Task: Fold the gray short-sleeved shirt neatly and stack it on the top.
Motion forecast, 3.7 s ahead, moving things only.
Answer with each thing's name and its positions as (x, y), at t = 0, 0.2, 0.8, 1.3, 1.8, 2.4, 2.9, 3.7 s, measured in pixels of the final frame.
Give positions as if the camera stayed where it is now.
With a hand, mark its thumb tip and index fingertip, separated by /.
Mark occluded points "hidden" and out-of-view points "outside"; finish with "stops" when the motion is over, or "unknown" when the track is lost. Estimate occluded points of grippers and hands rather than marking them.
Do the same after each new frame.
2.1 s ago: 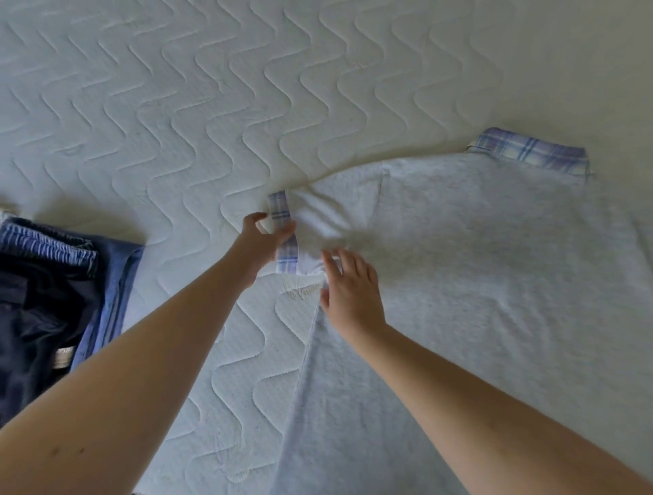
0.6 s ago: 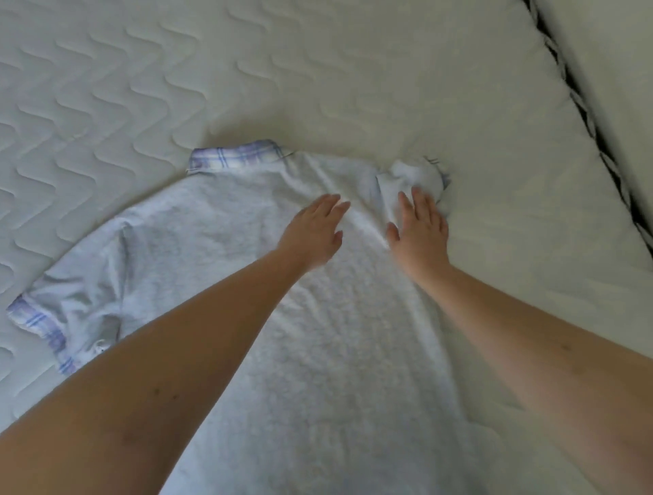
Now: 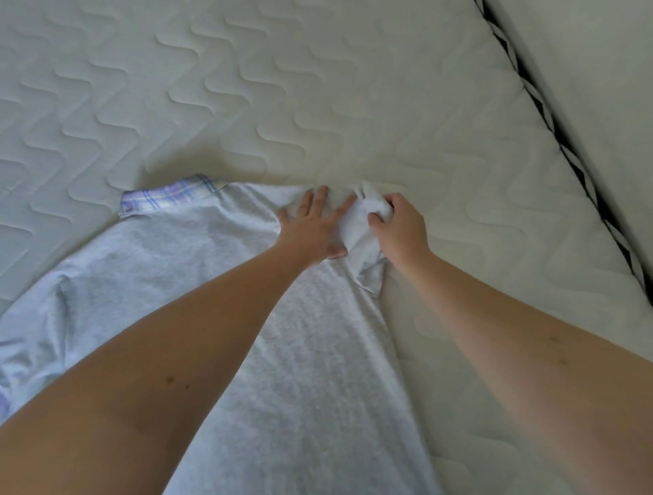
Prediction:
gray short-sleeved shirt with plaid trim: (267, 378) (267, 380) (261, 378) (258, 374) (254, 378) (265, 378) (270, 377) (251, 380)
left hand: (346, 249)/(350, 190) (347, 250)/(339, 188) (346, 251)/(343, 194) (345, 251)/(344, 194) (343, 238)/(345, 188) (433, 204)/(418, 197) (433, 200)/(430, 187) (312, 197)/(312, 178)
right hand: (374, 213)/(380, 206) (408, 235)/(418, 231) (362, 257)/(369, 235) (411, 279)/(417, 272) (398, 272)/(405, 264) (418, 287)/(427, 297) (409, 280)/(439, 264) (396, 280)/(416, 288)

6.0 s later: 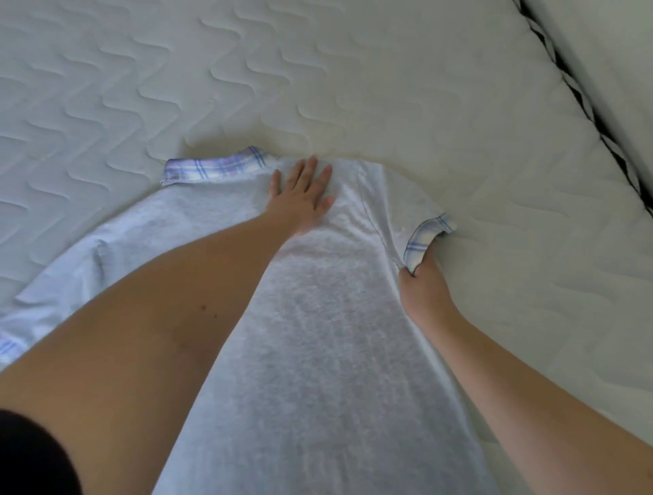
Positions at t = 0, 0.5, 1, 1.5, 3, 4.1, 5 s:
gray short-sleeved shirt with plaid trim: (286, 357) (253, 345) (255, 338) (257, 338) (294, 346) (228, 353) (228, 358)
left hand: (331, 196)/(327, 165) (193, 169)/(177, 137) (182, 175)/(174, 172) (196, 191)/(175, 194) (351, 169)/(355, 166) (273, 226)/(259, 221) (293, 297)/(285, 327)
right hand: (426, 257)/(393, 237) (356, 174)/(371, 152) (247, 160)/(259, 163) (261, 168)/(270, 163) (431, 211)/(444, 203) (267, 287)/(268, 254) (358, 402)/(366, 351)

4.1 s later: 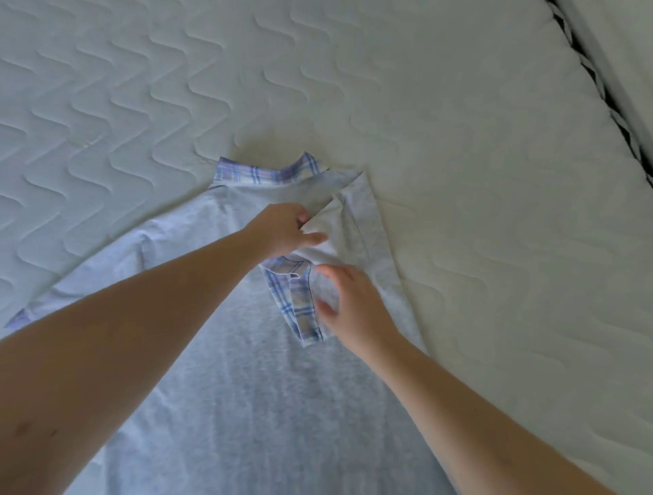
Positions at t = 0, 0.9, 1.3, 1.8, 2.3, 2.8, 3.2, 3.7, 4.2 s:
gray short-sleeved shirt with plaid trim: (265, 362) (264, 377) (262, 378) (272, 393) (282, 435) (275, 446) (279, 452) (280, 471) (282, 470)
left hand: (324, 237)/(308, 230) (344, 312)/(335, 342) (403, 388)/(396, 380) (450, 460)/(446, 437) outside/(448, 489) outside outside outside outside
right hand: (319, 301)/(319, 266) (401, 425)/(411, 373) (420, 458)/(427, 406) outside outside outside outside outside outside

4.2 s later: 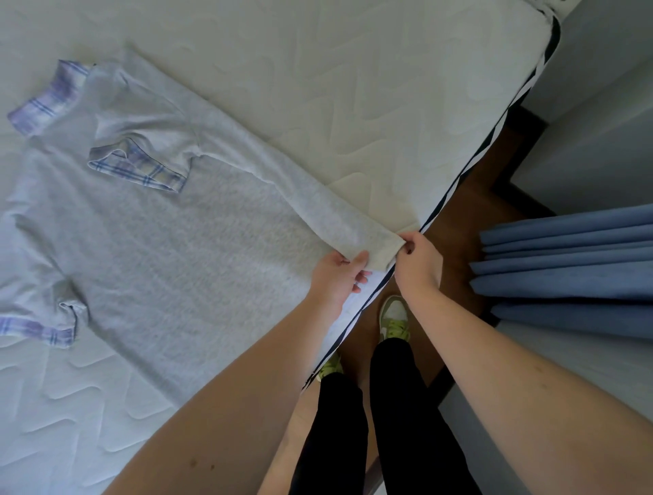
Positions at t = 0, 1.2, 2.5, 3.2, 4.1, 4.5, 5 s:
left hand: (363, 253)/(362, 262) (236, 176)/(236, 180) (324, 225)/(332, 232) (276, 226)/(280, 239) (187, 167)/(178, 142) (188, 109)/(175, 87) (170, 73)/(155, 49)
right hand: (406, 245)/(395, 238) (371, 258)/(368, 267) (399, 240)/(402, 257) (316, 188)/(317, 176) (243, 174)/(243, 139) (208, 151)/(203, 120) (197, 142)/(205, 117)

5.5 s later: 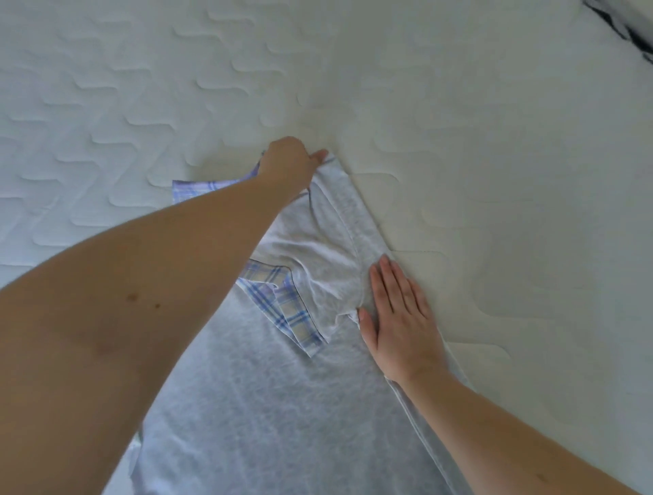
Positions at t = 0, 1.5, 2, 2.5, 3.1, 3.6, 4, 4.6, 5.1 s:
gray short-sleeved shirt with plaid trim: (296, 393) (300, 400) (300, 400) (303, 412) (308, 415) (308, 415) (306, 405) stops
left hand: (323, 149)/(300, 163) (351, 258)/(346, 221) (439, 461)/(439, 409) outside outside outside outside/(435, 491) outside (141, 463)/(151, 459)
right hand: (365, 304)/(381, 268) (390, 393)/(401, 347) outside outside outside/(531, 470) outside/(540, 473) outside outside (280, 449)/(273, 399)

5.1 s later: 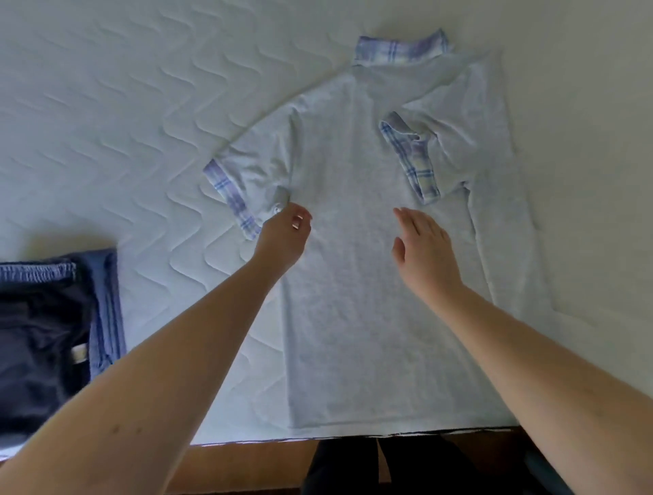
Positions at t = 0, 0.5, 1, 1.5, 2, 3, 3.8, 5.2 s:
gray short-sleeved shirt with plaid trim: (403, 240) (403, 240) (403, 227) (419, 229) (416, 230) (411, 232) (412, 233) (407, 236)
left hand: (305, 219)/(309, 221) (239, 161)/(218, 144) (233, 139)/(222, 145) (318, 99)/(316, 112) (296, 109)/(310, 93) (307, 97)/(321, 93) (331, 84)/(328, 88) (336, 60)/(331, 69)
right hand: (400, 241)/(401, 212) (327, 166)/(325, 136) (307, 131)/(305, 103) (329, 111)/(316, 109) (340, 138)/(349, 127) (373, 150)/(363, 144) (365, 158)/(365, 157) (374, 164)/(380, 159)

